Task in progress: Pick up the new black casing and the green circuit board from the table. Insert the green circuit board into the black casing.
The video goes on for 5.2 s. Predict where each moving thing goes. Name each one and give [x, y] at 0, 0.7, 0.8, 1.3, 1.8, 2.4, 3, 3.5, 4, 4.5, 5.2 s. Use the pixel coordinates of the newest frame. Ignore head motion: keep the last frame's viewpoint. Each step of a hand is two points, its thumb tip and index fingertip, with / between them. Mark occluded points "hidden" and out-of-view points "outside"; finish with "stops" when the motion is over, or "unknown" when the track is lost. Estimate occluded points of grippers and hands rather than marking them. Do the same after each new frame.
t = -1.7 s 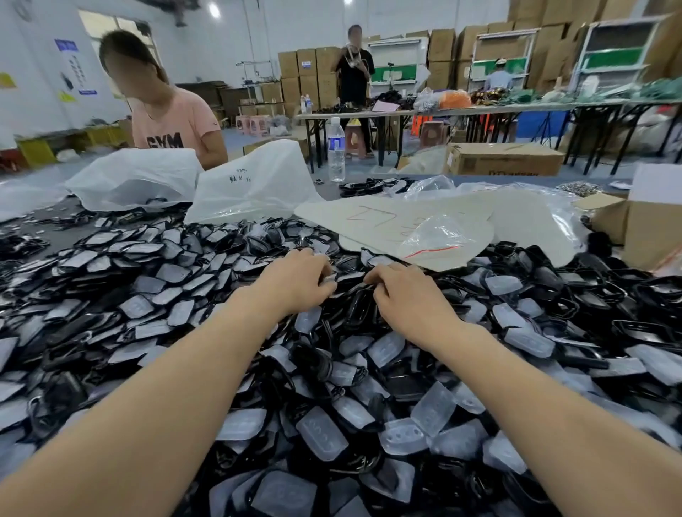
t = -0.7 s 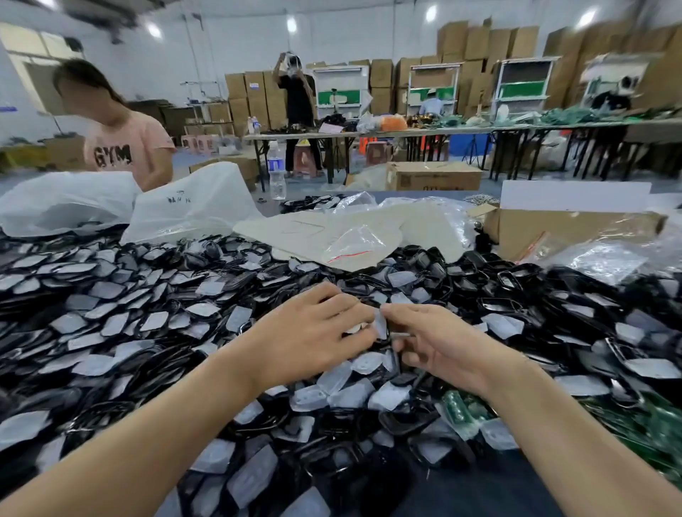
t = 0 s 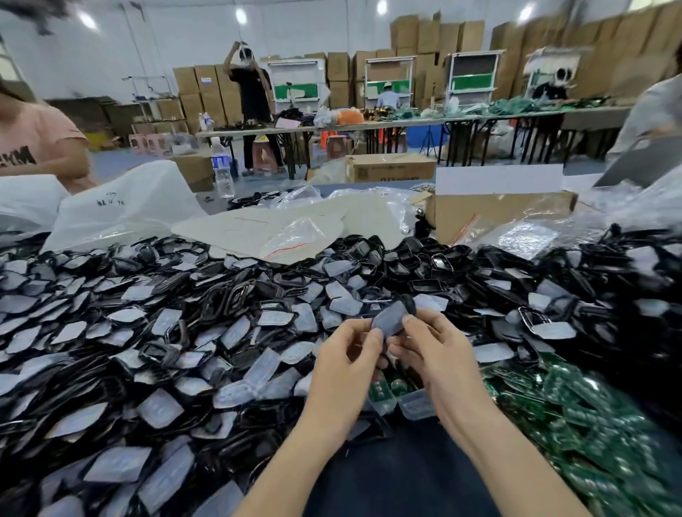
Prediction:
black casing half with translucent cover: [391, 317] [379, 326] [378, 327] [382, 328] [381, 329] [382, 330] [383, 329] [385, 330] [395, 340] [387, 339] [391, 349]
left hand: [379, 331]/[385, 333] [377, 324]/[392, 314] [374, 323]/[391, 313] [369, 322]/[393, 313] [366, 326]/[396, 315] [369, 329]/[392, 316] [368, 336]/[389, 318] [364, 338]/[392, 318] [367, 349]/[386, 314] [366, 340]/[386, 316] [381, 345]/[384, 339]
right hand: [402, 316]/[398, 311] [387, 322]/[376, 315] [386, 322]/[376, 315] [388, 323]/[379, 315] [390, 318]/[377, 315] [394, 317]/[379, 316] [390, 322]/[378, 316] [391, 322]/[383, 317] [374, 339]/[375, 331] [377, 335]/[370, 326] [379, 346]/[375, 337]

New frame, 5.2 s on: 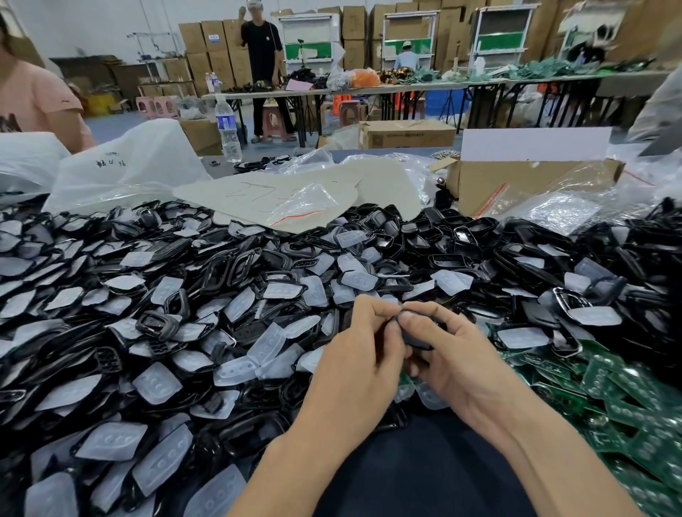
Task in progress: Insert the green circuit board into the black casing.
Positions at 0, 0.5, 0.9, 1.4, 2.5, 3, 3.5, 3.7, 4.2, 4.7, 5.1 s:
black casing half with translucent cover: [411, 330] [412, 327] [419, 336] [405, 312] [406, 341] [401, 454] stops
green circuit board: hidden hidden hidden hidden [413, 400] [413, 400] [413, 400] [432, 388] [397, 264] [333, 263] [356, 268]
black casing half: hidden hidden hidden hidden hidden hidden hidden hidden [453, 251] [450, 257] [440, 298]
left hand: [401, 327]/[405, 319] [395, 321]/[401, 316] [407, 335]/[415, 326] [380, 311]/[396, 307] [384, 335]/[391, 336] [385, 418]/[375, 419] [418, 364]/[391, 346] [387, 339]/[387, 346] [371, 241]/[366, 268] [311, 238]/[327, 258] [344, 277]/[341, 260]
right hand: [399, 327]/[394, 317] [402, 317]/[391, 311] [405, 328]/[400, 323] [406, 315]/[395, 300] [396, 344]/[398, 332] [459, 288]/[446, 282] [483, 264]/[469, 256] [497, 273]/[487, 263] [452, 252]/[454, 238] [453, 250]/[447, 248] [438, 288]/[430, 279]

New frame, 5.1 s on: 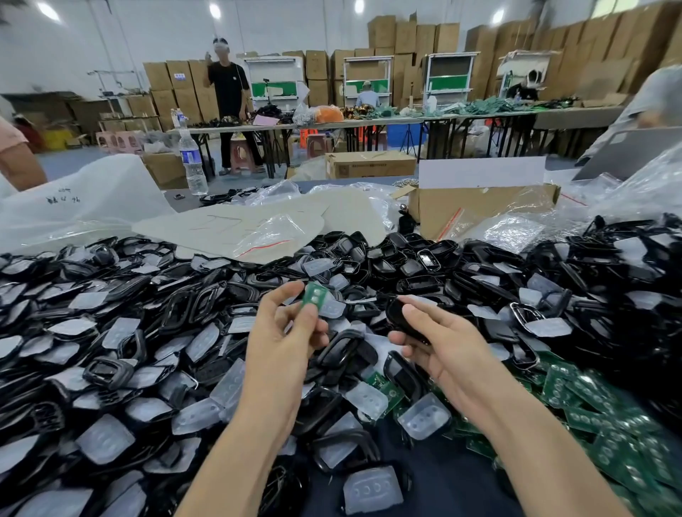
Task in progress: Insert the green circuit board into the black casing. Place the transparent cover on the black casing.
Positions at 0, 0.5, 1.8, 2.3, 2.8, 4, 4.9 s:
black casing half with translucent cover: [374, 489] [374, 489] [374, 489] [374, 489] [374, 489] [382, 486] [351, 315]
green circuit board: [314, 297] [369, 316] [363, 323] [369, 318] [372, 326] [447, 421] hidden
black casing half: [406, 321] [376, 315] [366, 321] [369, 319] [374, 325] [425, 371] [367, 309]
left hand: [310, 307]/[306, 289] [344, 311]/[341, 306] [348, 316]/[343, 311] [354, 316]/[353, 306] [353, 320]/[356, 308] [381, 479]/[362, 454] [349, 326]/[359, 300]
right hand: [404, 311]/[396, 302] [382, 325]/[371, 299] [366, 334]/[356, 308] [366, 328]/[357, 307] [373, 327]/[365, 310] [421, 359]/[412, 332] [357, 304]/[344, 305]

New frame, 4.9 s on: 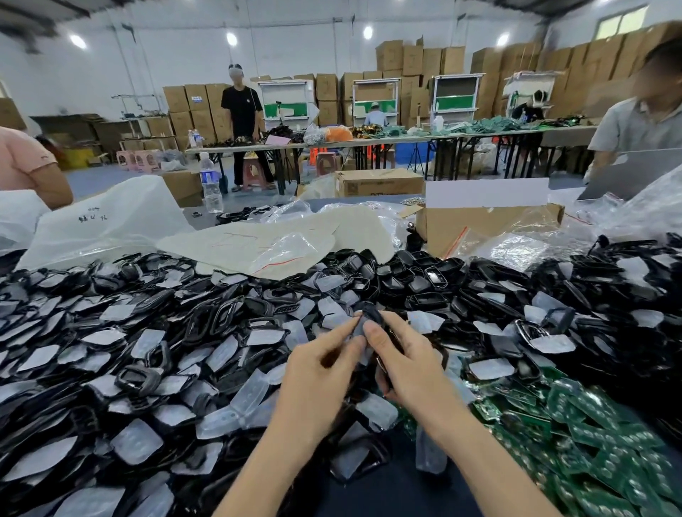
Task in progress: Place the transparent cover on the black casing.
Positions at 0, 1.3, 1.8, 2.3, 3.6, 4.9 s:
black casing half with translucent cover: [361, 328] [363, 346] [348, 324] [345, 325] [353, 327] [353, 327]
black casing half: [376, 323] [374, 332] [384, 340] [391, 328] [380, 338] [379, 340]
left hand: [359, 339]/[369, 315] [367, 351]/[377, 332] [348, 335]/[342, 304] [345, 335]/[347, 311] [352, 344]/[349, 310] [353, 344]/[350, 308]
right hand: [367, 319]/[355, 320] [367, 326]/[353, 325] [375, 330]/[366, 309] [373, 330]/[368, 313] [362, 338]/[365, 358] [359, 339]/[355, 350]

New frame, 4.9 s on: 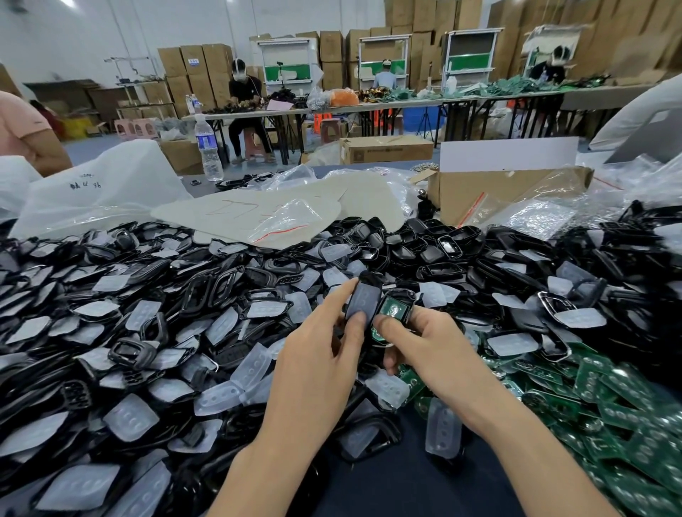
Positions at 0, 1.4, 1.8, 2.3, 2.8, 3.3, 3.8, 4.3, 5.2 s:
black casing half with translucent cover: [363, 300] [382, 299] [385, 302] [382, 305] [382, 306] [382, 306] [381, 307] [387, 299] [388, 301]
black casing half: [392, 314] [388, 298] [390, 306] [386, 310] [386, 310] [385, 309] [385, 310] [391, 303] [391, 305]
left hand: [363, 318]/[360, 278] [359, 328]/[381, 282] [374, 321]/[379, 294] [380, 322]/[375, 305] [376, 322]/[371, 308] [372, 323]/[369, 311] [373, 325]/[371, 314] [362, 301]/[377, 329] [372, 317]/[369, 319]
right hand: [370, 313]/[366, 325] [366, 307]/[355, 314] [393, 283]/[361, 304] [392, 282]/[356, 296] [392, 284]/[367, 303] [390, 287]/[371, 308] [390, 288]/[373, 307] [398, 283]/[371, 286] [386, 305]/[379, 285]

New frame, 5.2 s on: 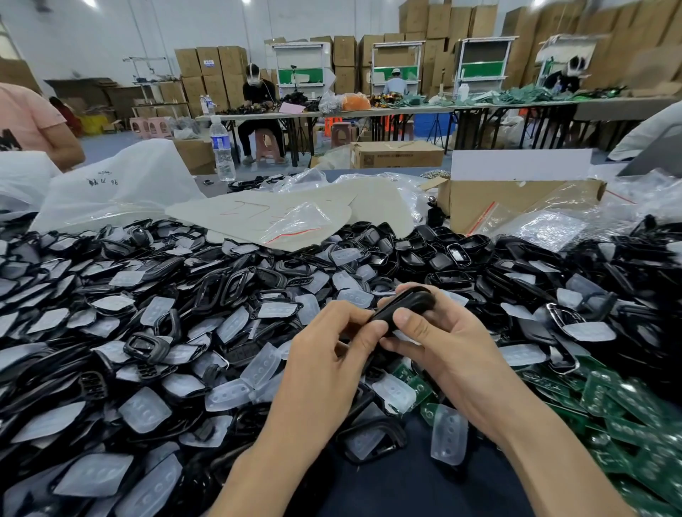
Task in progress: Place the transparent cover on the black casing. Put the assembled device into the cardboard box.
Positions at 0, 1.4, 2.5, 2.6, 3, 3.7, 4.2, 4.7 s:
black casing half with translucent cover: [399, 307] [384, 324] [384, 323] [383, 324] [374, 313] [380, 317] [386, 321] [385, 323]
black casing half: [402, 311] [386, 328] [387, 326] [386, 327] [378, 317] [382, 320] [388, 324] [387, 326]
left hand: [383, 322]/[380, 324] [388, 336]/[379, 317] [359, 326]/[370, 318] [358, 327]/[370, 321] [360, 322]/[375, 310] [372, 327]/[381, 304] [381, 334]/[385, 300] [361, 341]/[382, 309]
right hand: [397, 311]/[390, 291] [402, 310]/[389, 298] [370, 330]/[373, 311] [370, 331]/[372, 313] [401, 306]/[384, 291] [398, 306]/[363, 296] [388, 306]/[365, 293] [391, 314]/[365, 295]

